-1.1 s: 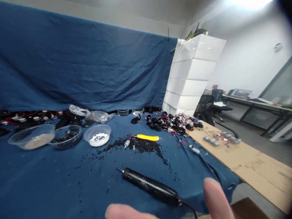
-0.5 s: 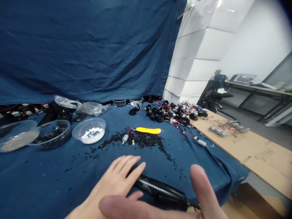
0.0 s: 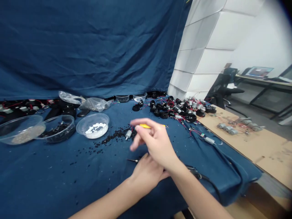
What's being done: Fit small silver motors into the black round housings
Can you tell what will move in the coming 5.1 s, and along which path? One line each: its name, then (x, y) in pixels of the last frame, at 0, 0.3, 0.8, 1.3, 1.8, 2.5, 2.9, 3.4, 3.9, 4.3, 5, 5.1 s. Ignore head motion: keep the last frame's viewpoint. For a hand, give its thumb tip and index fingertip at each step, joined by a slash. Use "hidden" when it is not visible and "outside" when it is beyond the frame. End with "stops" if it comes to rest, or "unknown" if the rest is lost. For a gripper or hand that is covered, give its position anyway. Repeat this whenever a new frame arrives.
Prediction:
small silver motor with red and black wires: (129, 134) (129, 134) (129, 135) (127, 138) (127, 139) (126, 139) stops
right hand: (136, 127)/(128, 130) (130, 129)/(131, 127) (126, 135)/(131, 132) (125, 140)/(125, 137) (126, 143)/(120, 137) (124, 141)/(119, 130) (125, 140)/(122, 136) stops

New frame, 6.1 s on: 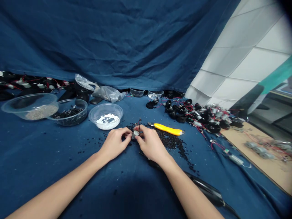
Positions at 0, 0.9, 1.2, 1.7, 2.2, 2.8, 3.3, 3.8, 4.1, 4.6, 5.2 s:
small silver motor with red and black wires: (136, 134) (136, 134) (138, 134) (136, 139) (135, 140) (136, 138) (135, 136) (131, 140) (130, 140) (128, 143) hidden
left hand: (131, 135)/(134, 136) (135, 138)/(135, 139) (134, 137)/(136, 137) (132, 138)/(135, 141) (133, 135)/(134, 138) (134, 135)/(134, 137) (132, 145)/(137, 136) (132, 142)/(135, 127) (128, 142)/(131, 127) (128, 143)/(130, 129) (127, 144)/(127, 132)
right hand: (137, 136)/(133, 132) (137, 136)/(134, 132) (138, 135)/(135, 132) (138, 133)/(135, 132) (137, 136)/(134, 133) (132, 138)/(134, 138) (132, 139)/(137, 136) (131, 143)/(133, 139) (130, 143)/(133, 141) (131, 143)/(133, 141) (132, 145)/(131, 143)

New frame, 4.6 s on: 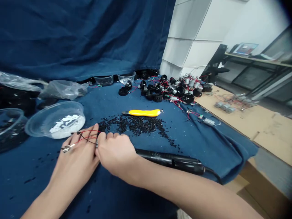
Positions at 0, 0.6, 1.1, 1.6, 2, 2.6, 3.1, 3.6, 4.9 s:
small silver motor with red and black wires: (97, 146) hidden hidden hidden hidden (96, 140) (96, 139) (93, 137) (101, 143)
black electric screwdriver: (163, 159) (163, 159) (163, 159) (163, 159) (163, 159) (163, 159) (163, 159) (171, 164) (165, 147)
left hand: (97, 146)/(97, 128) (96, 147)/(96, 132) (95, 146)/(96, 130) (99, 146)/(100, 134) (97, 147)/(102, 134) (92, 149)/(96, 150) (90, 144)/(97, 157) (86, 141)/(83, 150) (97, 146)/(101, 152)
right hand: (100, 146)/(102, 142) (102, 147)/(101, 145) (101, 148)/(104, 146) (101, 149)/(106, 145) (97, 151)/(102, 145) (92, 131)/(104, 147) (90, 137)/(99, 149) (94, 152)/(107, 150) (96, 136)/(105, 143)

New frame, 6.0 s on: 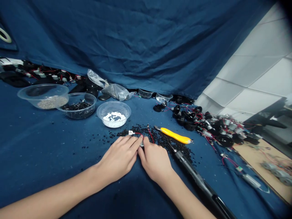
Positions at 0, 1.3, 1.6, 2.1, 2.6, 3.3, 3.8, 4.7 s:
small silver motor with red and black wires: (142, 144) (147, 143) (146, 144) (145, 145) (148, 143) (147, 147) (143, 145) (142, 142)
left hand: (137, 152)/(144, 139) (137, 149)/(140, 146) (141, 155)/(141, 156) (138, 150)/(140, 154) (137, 151)/(141, 154) (138, 156)/(143, 157) (141, 151)/(139, 159) (138, 144)/(139, 138)
right hand: (140, 145)/(142, 145) (147, 133)/(145, 146) (147, 134)/(143, 149) (145, 139)/(143, 147) (151, 133)/(141, 146) (149, 136)/(144, 155) (135, 150)/(138, 143) (140, 148)/(140, 130)

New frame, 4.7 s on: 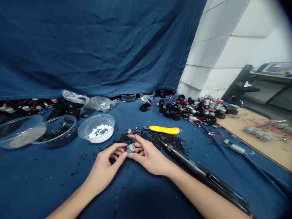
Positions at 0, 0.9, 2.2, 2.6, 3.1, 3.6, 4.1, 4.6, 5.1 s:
small silver motor with red and black wires: (130, 149) (130, 150) (136, 137) (172, 120) (152, 132) (160, 133) (144, 137) (128, 158) (125, 167)
black round housing: (145, 107) (145, 107) (145, 107) (145, 107) (145, 105) (141, 117) (114, 174) (116, 176) (117, 179)
left hand: (127, 153)/(127, 146) (124, 150)/(126, 147) (126, 153)/(127, 155) (136, 134)/(137, 134) (148, 106)/(145, 104) (142, 122)/(137, 118) (114, 184)/(116, 166) (115, 190)/(121, 160) (115, 196)/(122, 162)
right hand: (129, 157)/(126, 138) (128, 154)/(128, 147) (139, 137)/(137, 129) (176, 110)/(170, 115) (149, 125)/(150, 128) (158, 124)/(162, 125) (136, 137)/(141, 135) (120, 166)/(122, 155) (116, 177)/(116, 167)

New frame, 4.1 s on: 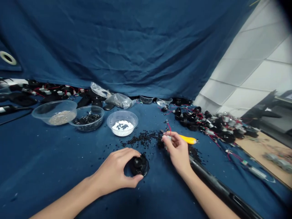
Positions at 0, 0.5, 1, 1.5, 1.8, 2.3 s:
small silver motor with red and black wires: (167, 139) (154, 154) (151, 162) (145, 165) (144, 166) (142, 170)
black round housing: (139, 165) (137, 168) (138, 172) (138, 173) (138, 171) (137, 173)
left hand: (139, 175)/(142, 159) (137, 181)/(143, 155) (136, 186)/(144, 157) (137, 187)/(145, 158) (137, 188)/(144, 157) (137, 191)/(142, 161)
right hand: (162, 137)/(163, 136) (148, 160)/(148, 151) (143, 169)/(143, 160) (140, 172)/(138, 163) (137, 175)/(139, 160) (139, 174)/(140, 167)

